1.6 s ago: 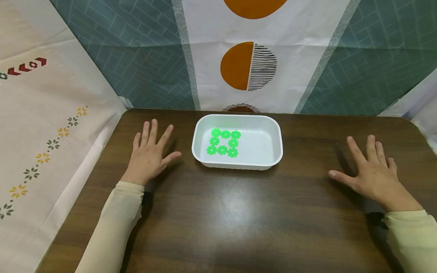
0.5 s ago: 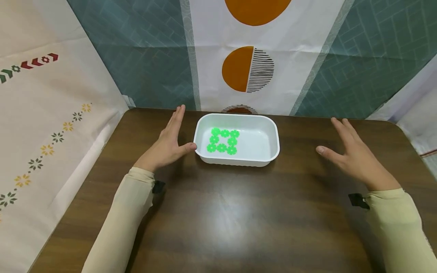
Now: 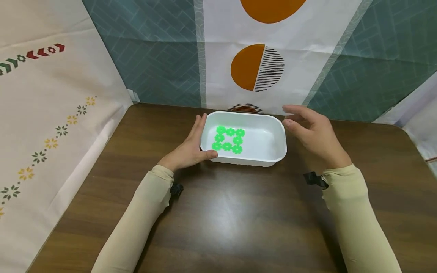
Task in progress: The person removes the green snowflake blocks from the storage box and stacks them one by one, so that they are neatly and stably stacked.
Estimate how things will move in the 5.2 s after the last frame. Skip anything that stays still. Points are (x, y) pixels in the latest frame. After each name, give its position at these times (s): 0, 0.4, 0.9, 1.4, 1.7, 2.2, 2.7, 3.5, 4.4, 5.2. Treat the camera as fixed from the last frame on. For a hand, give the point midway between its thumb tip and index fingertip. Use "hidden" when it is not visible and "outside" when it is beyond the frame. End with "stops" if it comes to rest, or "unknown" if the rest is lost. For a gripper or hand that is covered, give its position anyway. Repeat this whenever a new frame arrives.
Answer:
green snowflake block: (221, 130) (221, 130) (221, 130) (221, 130) (225, 132) (225, 133) (226, 133) (223, 125) (258, 103) (315, 114)
right hand: (283, 115) (250, 111) (223, 119) (222, 132) (222, 133) (222, 134) (223, 136) (219, 125) (255, 102) (311, 113)

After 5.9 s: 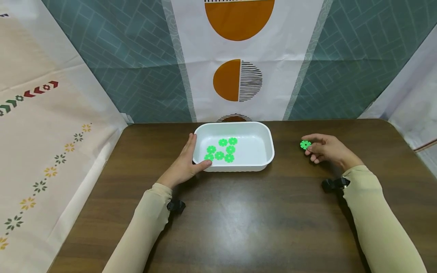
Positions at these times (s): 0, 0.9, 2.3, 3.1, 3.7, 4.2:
right hand: (304, 142) (307, 146) (306, 145) (306, 143) (282, 121) (239, 106)

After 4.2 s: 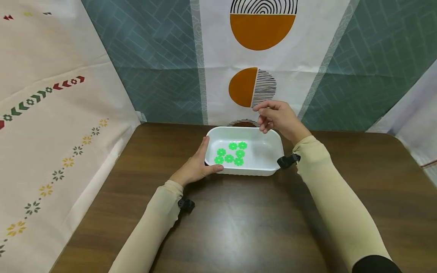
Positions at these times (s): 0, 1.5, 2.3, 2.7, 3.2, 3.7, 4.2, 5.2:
green snowflake block: (221, 152) (221, 152) (221, 152) (221, 152) (222, 149) (222, 133) (229, 121) (263, 126)
right hand: (254, 111) (221, 151) (220, 153) (219, 154) (222, 150) (221, 133) (226, 119) (261, 124)

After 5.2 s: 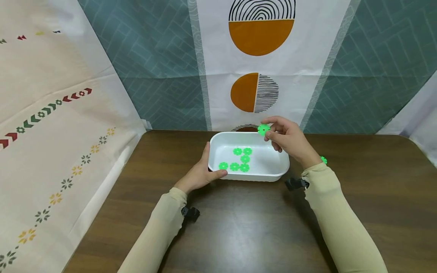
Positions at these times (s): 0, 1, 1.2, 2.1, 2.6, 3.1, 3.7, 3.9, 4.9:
green snowflake block: (264, 130) (323, 138) (327, 144) (324, 158) stops
right hand: (261, 128) (321, 137) (326, 143) (325, 156) stops

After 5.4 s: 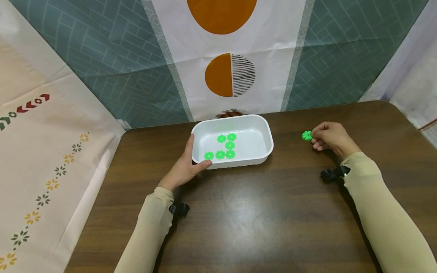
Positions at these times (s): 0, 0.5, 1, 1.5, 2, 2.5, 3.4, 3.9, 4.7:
right hand: (310, 134) (310, 133) (309, 133) (309, 133) (309, 133) (309, 133) (299, 117) (259, 103) (211, 125)

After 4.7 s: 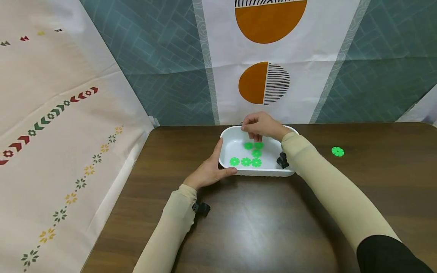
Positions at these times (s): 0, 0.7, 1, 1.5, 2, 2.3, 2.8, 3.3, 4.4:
green snowflake block: (234, 162) (234, 162) (235, 161) (238, 153) (236, 139) (242, 124) (272, 111) (318, 117) (347, 147)
right hand: (241, 130) (232, 157) (231, 161) (236, 153) (237, 138) (242, 123) (271, 109) (316, 115) (346, 145)

